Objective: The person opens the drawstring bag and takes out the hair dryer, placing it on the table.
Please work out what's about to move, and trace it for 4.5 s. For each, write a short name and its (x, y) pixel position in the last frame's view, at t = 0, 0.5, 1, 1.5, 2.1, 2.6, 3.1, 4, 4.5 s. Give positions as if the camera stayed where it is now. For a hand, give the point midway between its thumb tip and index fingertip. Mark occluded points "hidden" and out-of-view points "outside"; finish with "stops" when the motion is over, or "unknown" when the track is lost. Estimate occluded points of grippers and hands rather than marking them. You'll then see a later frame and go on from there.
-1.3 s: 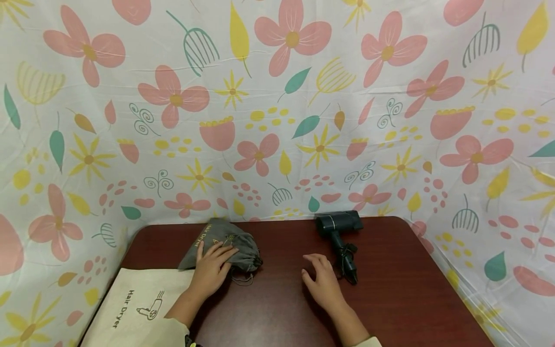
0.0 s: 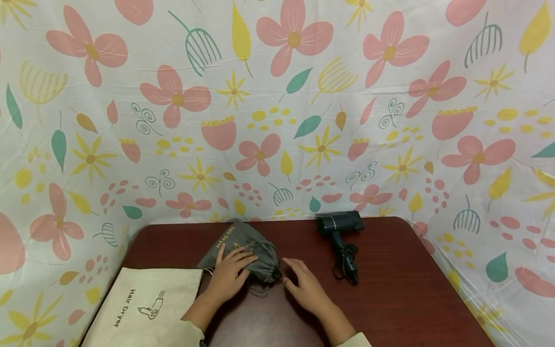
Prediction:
gray drawstring bag: (240, 251) (243, 252) (244, 253) (245, 254) (249, 252) (256, 250) (265, 249) stops
left hand: (263, 262) (266, 265) (264, 273) (271, 283) (272, 282) (273, 281) (274, 279) (274, 274) (274, 278)
right hand: (292, 268) (287, 270) (285, 268) (285, 272) (285, 275) stops

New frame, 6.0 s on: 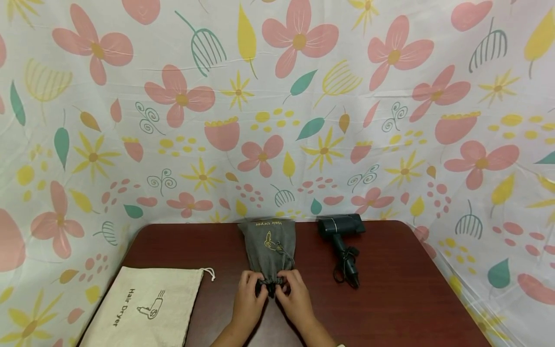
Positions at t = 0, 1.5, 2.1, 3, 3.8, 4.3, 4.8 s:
left hand: (273, 283) (268, 282) (265, 281) (262, 280) (261, 279) (260, 279) (256, 277)
right hand: (286, 281) (291, 280) (295, 278) (299, 276) (302, 275) (302, 276) (309, 274)

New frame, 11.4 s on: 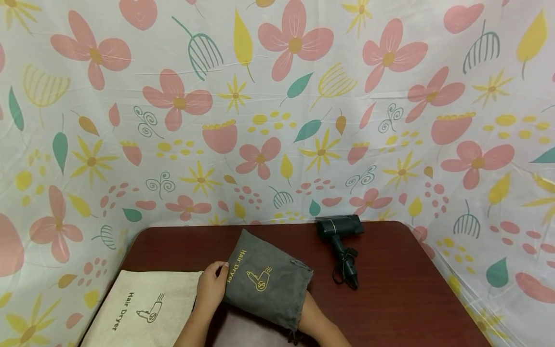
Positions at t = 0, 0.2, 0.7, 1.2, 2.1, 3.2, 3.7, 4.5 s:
gray drawstring bag: (266, 281) (266, 282) (265, 281) (261, 280) (256, 277) (248, 274) (247, 273) (244, 272)
left hand: (237, 264) (237, 265) (233, 265) (229, 264) (222, 263) (213, 262) (211, 261) (206, 261)

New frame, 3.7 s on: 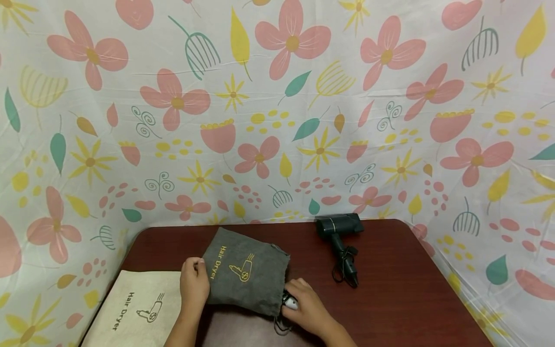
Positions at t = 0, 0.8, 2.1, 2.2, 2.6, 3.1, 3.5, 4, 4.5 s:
gray drawstring bag: (246, 272) (243, 271) (236, 269) (236, 269) (233, 269) (233, 270) (231, 270) stops
white hair dryer with black cord: (290, 302) (288, 300) (282, 296) (282, 296) (279, 295) (278, 294) (276, 294) (273, 292) (272, 292)
left hand: (210, 261) (206, 261) (199, 260) (198, 260) (196, 260) (195, 260) (193, 259) stops

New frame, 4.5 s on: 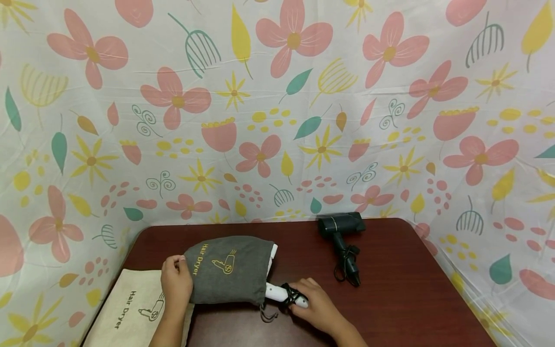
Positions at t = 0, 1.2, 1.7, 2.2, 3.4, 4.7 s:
left hand: (191, 257) (187, 257) (186, 257) (185, 256) (182, 254) (180, 254)

